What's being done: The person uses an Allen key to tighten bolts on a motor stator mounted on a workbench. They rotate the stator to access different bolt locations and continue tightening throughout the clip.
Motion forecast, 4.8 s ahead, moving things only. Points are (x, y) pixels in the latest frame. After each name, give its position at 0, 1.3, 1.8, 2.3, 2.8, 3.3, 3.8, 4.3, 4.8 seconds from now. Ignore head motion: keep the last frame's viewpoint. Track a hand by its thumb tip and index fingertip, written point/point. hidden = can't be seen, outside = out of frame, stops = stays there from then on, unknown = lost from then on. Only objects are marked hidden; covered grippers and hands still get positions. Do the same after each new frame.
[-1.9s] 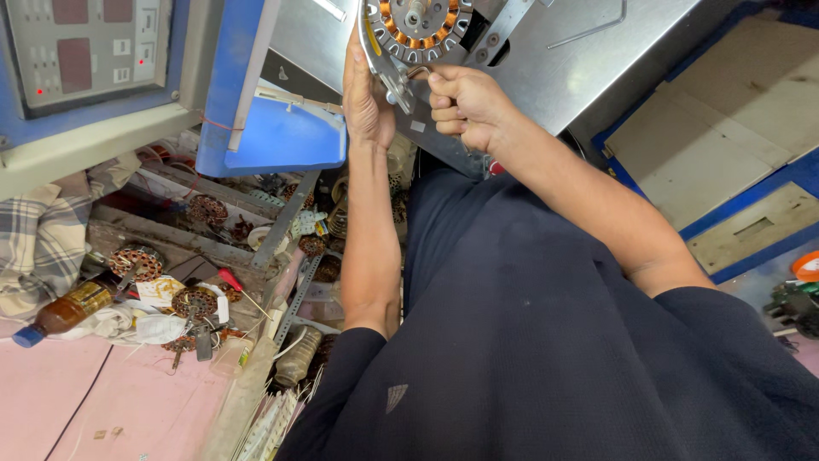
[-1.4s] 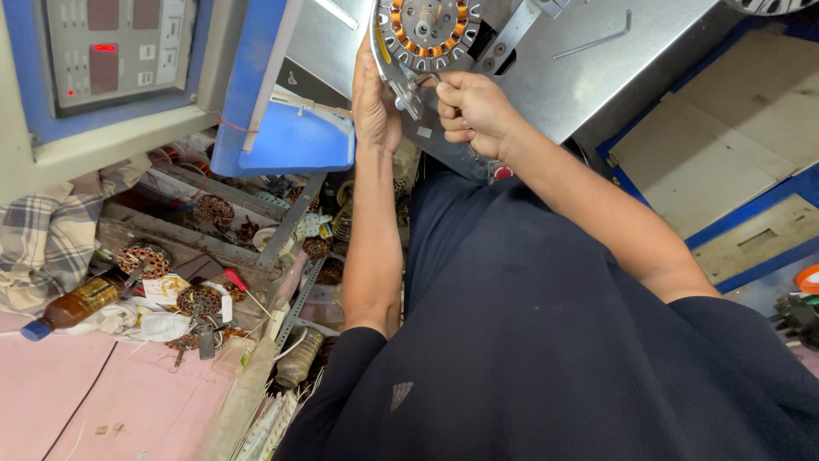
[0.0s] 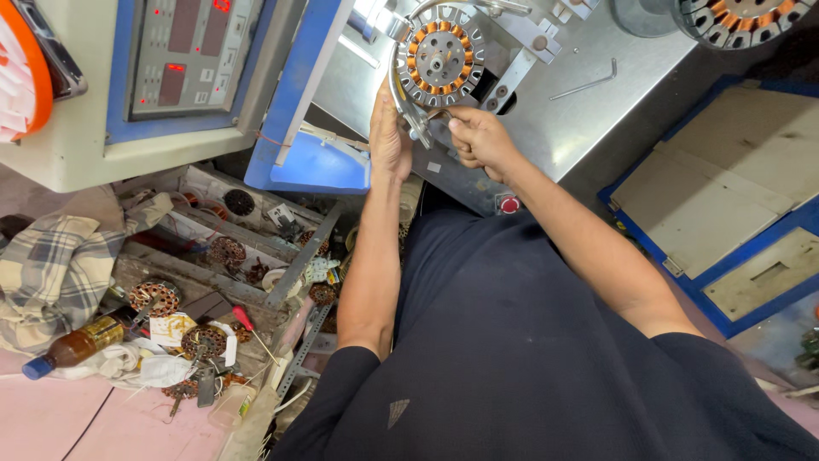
long steel Allen key: (445, 114) (444, 118) (444, 123) (447, 128) (444, 129) (452, 132) hidden hidden hidden
left hand: (385, 92)/(398, 69) (385, 92)/(396, 69) (385, 94)/(394, 69) (399, 108)/(396, 67) (434, 123)/(398, 63) (424, 129)/(395, 70) (346, 106)/(373, 69) (375, 96)/(402, 85) (365, 107)/(396, 93)
right hand: (454, 123)/(436, 109) (451, 128)/(431, 117) (452, 128)/(430, 129) (452, 134)/(433, 124) (450, 129)/(431, 118) (457, 136)/(439, 126) (428, 193)/(401, 165) (404, 164)/(380, 134) (392, 162)/(377, 132)

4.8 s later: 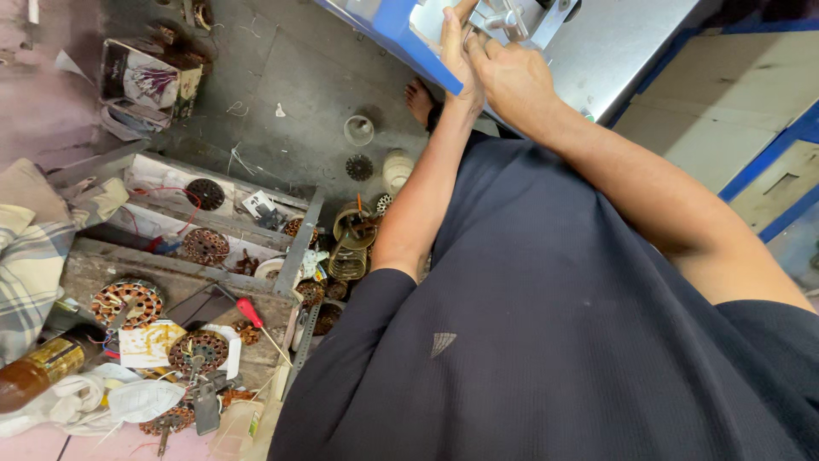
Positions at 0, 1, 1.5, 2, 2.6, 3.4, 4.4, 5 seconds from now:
long steel Allen key: hidden hidden (485, 59) (487, 58) (510, 71) (494, 78) (550, 103) (517, 114)
left hand: (447, 15)/outside (448, 43)/(466, 12) (448, 31)/(462, 5) (448, 31)/(462, 1) (472, 42)/(476, 21) (465, 45)/(473, 42) (477, 76)/(505, 97) (468, 32)/(477, 45)
right hand: (486, 76)/(474, 35) (468, 71)/(462, 39) (507, 78)/(520, 80) (509, 78)/(521, 81) (519, 92)/(563, 60) (651, 98)/(666, 52) (596, 124)/(587, 100) (535, 139)/(531, 128)

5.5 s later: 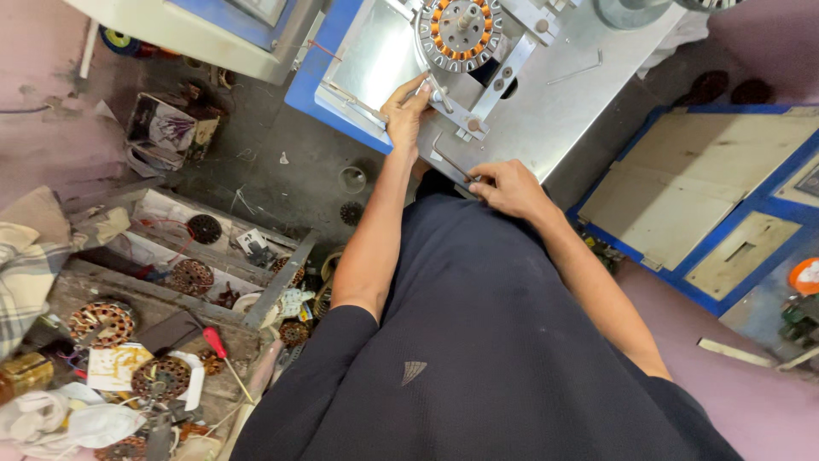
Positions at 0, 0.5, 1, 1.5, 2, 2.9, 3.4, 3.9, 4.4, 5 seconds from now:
long steel Allen key: (452, 164) (438, 129) (436, 119) (426, 114) (436, 120) (455, 142) (465, 130) (470, 135) (456, 125) (462, 118)
left hand: (427, 83)/(427, 72) (401, 87)/(413, 80) (407, 99)/(418, 89) (404, 97)/(421, 93) (408, 97)/(422, 95) (412, 100)/(415, 111) (425, 99)/(426, 103) (417, 102)/(420, 104) (424, 96)/(431, 95) (443, 75)/(438, 67)
right hand: (473, 186)/(469, 174) (460, 147)/(463, 144) (464, 144)/(463, 136) (451, 139)/(448, 131) (457, 143)/(462, 139) (468, 145)/(483, 98) (468, 149)/(485, 104) (472, 154)/(486, 110) (475, 146)/(489, 105) (481, 131)/(477, 119)

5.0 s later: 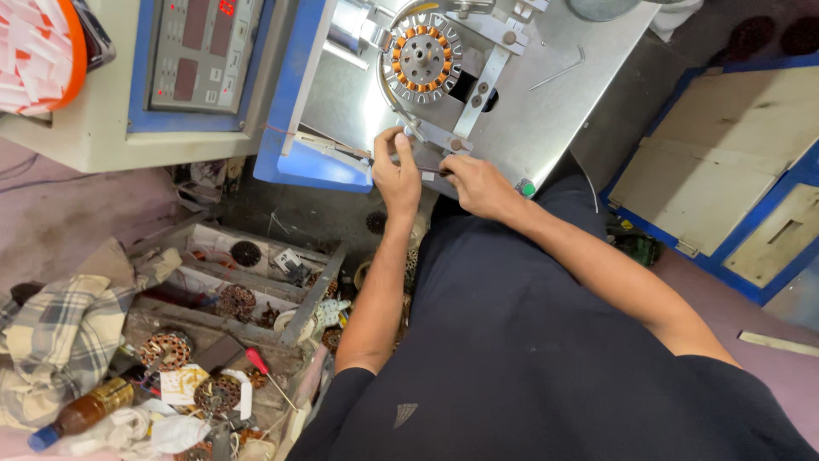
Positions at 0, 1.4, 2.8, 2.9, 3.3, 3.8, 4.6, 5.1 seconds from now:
long steel Allen key: (427, 170) (526, 143) hidden hidden hidden hidden (522, 83) (529, 102)
left hand: (402, 136)/(398, 127) (505, 124)/(513, 117) (505, 63)/(499, 65) (505, 63)/(501, 64) (511, 62)/(504, 63) (510, 63)/(510, 65) (483, 71)/(494, 60) (473, 77)/(485, 54)
right hand: (448, 178)/(443, 167) (547, 167)/(538, 152) (538, 120)/(537, 113) (536, 119)/(535, 114) (536, 109)/(531, 110) (537, 109)/(531, 111) (525, 91)/(528, 106) (506, 94)/(520, 106)

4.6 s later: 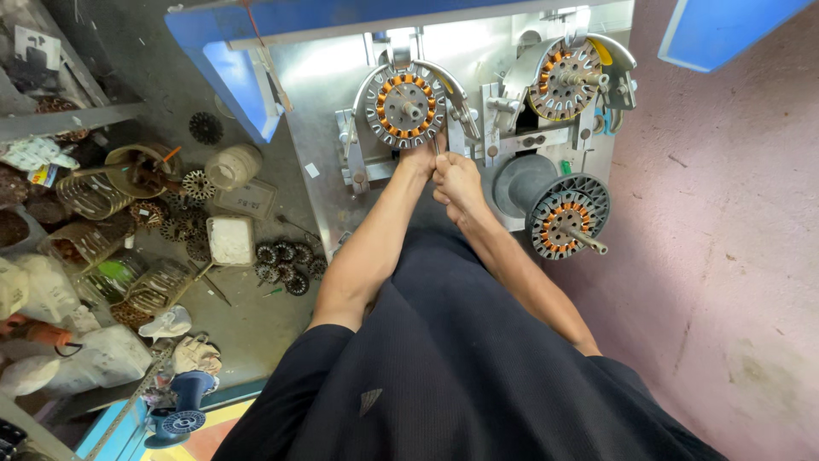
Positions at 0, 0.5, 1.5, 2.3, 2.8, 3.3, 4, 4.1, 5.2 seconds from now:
long steel Allen key: (436, 145) (433, 163) hidden (415, 149) (422, 156) (427, 156) (426, 162) hidden hidden
left hand: (416, 107)/(428, 108) (410, 106)/(429, 100) (421, 102)/(432, 98) (412, 113)/(421, 107) (421, 114)/(422, 106) (424, 120)/(426, 109) (425, 125)/(431, 116) stops
right hand: (439, 156)/(433, 166) (430, 146)/(430, 163) (401, 130)/(408, 143) (424, 161)/(427, 155) (427, 169)/(429, 163) (428, 166)/(430, 160) (430, 166)/(440, 167) (446, 151)/(452, 154) (449, 95)/(446, 67)

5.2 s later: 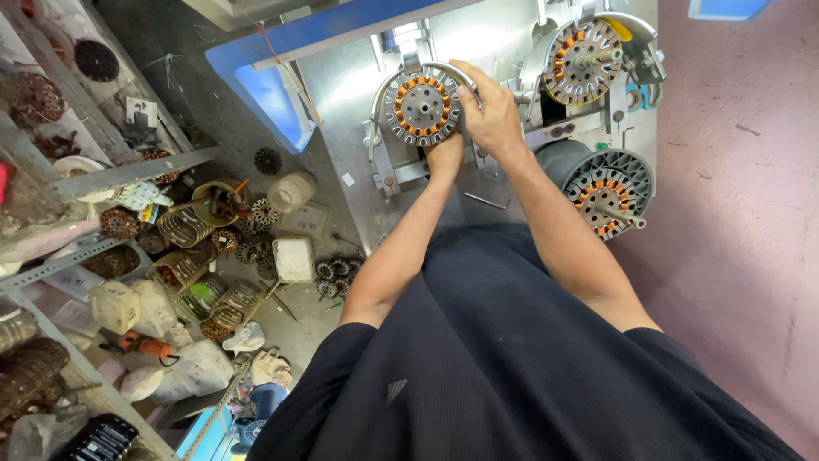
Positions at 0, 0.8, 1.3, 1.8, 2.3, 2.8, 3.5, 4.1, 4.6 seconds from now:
long steel Allen key: hidden (458, 150) (454, 147) (466, 159) (475, 186) (478, 186) (451, 180) (441, 149) (455, 137)
left hand: (452, 129)/(445, 119) (459, 141)/(455, 131) (447, 134)/(460, 128) (462, 145)/(467, 141) (475, 184)/(477, 180) (484, 204)/(486, 199) (463, 207)/(465, 201) (452, 158)/(450, 150) (465, 147)/(458, 161)
right hand: (461, 88)/(454, 61) (463, 83)/(456, 59) (476, 114)/(492, 80) (666, 220)/(659, 229) (641, 191)/(646, 193) (641, 184)/(648, 187) (636, 122)/(632, 124) (437, 78)/(439, 76) (446, 69)/(444, 60)

